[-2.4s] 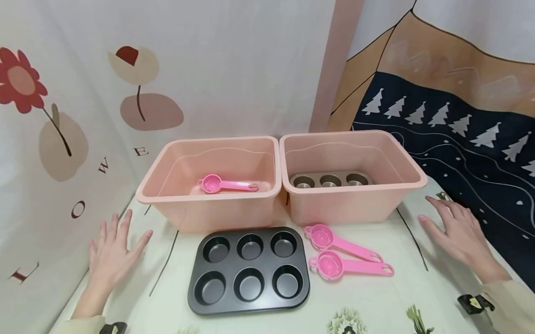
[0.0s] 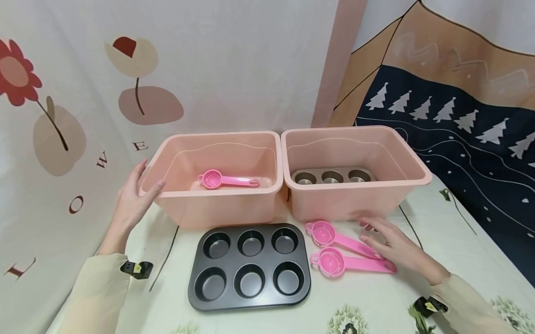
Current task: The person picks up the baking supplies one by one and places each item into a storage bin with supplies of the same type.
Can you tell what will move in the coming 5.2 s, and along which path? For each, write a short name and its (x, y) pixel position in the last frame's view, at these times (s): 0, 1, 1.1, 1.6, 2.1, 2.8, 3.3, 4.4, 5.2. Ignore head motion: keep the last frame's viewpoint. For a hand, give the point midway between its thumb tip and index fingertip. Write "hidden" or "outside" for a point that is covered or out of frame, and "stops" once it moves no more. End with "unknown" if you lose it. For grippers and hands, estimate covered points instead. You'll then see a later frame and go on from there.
pink egg separator: (343, 241) (342, 241) (343, 240) (339, 231) (336, 228) (333, 223) (322, 214) (296, 193) (281, 180)
right hand: (353, 229) (342, 242) (342, 241) (340, 234) (339, 231) (340, 224) (330, 215) (305, 195) (288, 181)

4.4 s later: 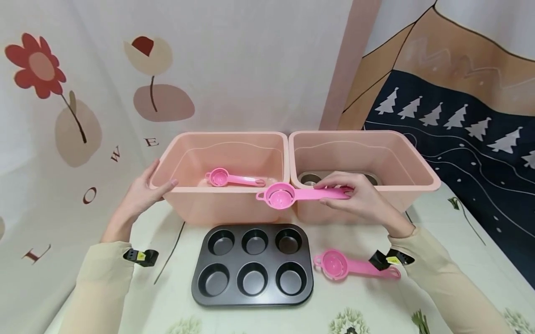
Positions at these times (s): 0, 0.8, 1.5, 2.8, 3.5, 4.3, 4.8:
pink egg separator: (303, 194) (287, 180) (275, 168) (244, 145) (232, 145) (223, 143) (219, 140)
right hand: (311, 196) (295, 181) (284, 167) (251, 144) (237, 141) (229, 136) (224, 132)

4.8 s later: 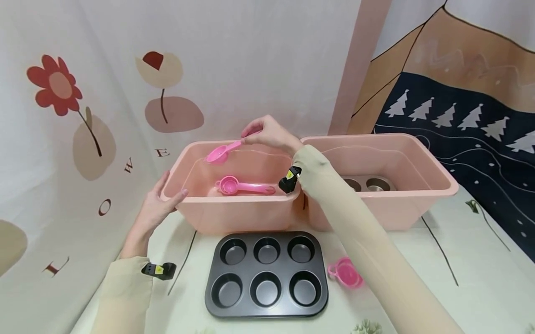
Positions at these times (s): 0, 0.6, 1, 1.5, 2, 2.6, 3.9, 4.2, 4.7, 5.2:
pink egg separator: (229, 148) (229, 153) (230, 164) hidden hidden hidden hidden hidden hidden hidden
right hand: (233, 140) (233, 147) (232, 156) (233, 156) (231, 139) (229, 143) (255, 190) (264, 195) (285, 202) (299, 205)

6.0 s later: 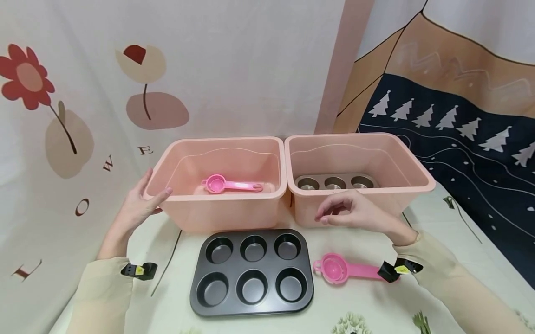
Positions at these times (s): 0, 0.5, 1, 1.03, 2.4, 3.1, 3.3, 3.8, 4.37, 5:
pink egg separator: (355, 270) (355, 270) (355, 270) (355, 270) (355, 270) (355, 267) (356, 268) (354, 263) (348, 257) (341, 252)
right hand: (313, 220) (323, 233) (338, 249) (339, 250) (357, 266) (356, 270) (356, 272) (356, 268) (351, 262) (343, 255)

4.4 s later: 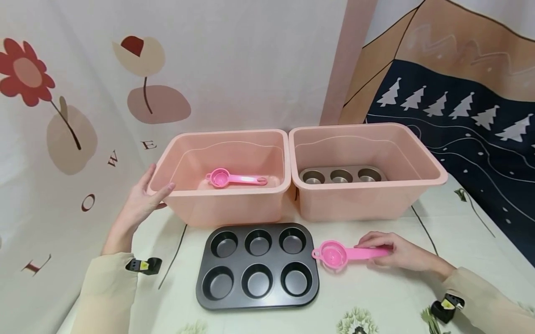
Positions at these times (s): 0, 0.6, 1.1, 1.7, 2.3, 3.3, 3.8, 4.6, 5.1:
pink egg separator: (354, 253) (347, 248) (344, 240) (336, 232) (327, 226) (309, 220) (301, 219) (284, 215) (276, 216)
right hand: (357, 258) (349, 251) (347, 243) (340, 236) (331, 230) (312, 223) (305, 221) (288, 217) (281, 217)

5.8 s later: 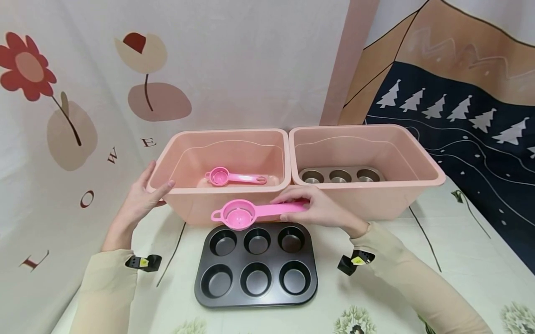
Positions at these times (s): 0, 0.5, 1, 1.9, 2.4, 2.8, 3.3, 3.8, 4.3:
pink egg separator: (263, 211) (256, 202) (252, 192) (240, 171) (232, 171) (232, 174) (233, 177) (240, 181) hidden
right hand: (270, 211) (263, 204) (259, 192) (248, 174) (237, 171) (234, 174) (233, 175) (235, 178) (248, 164)

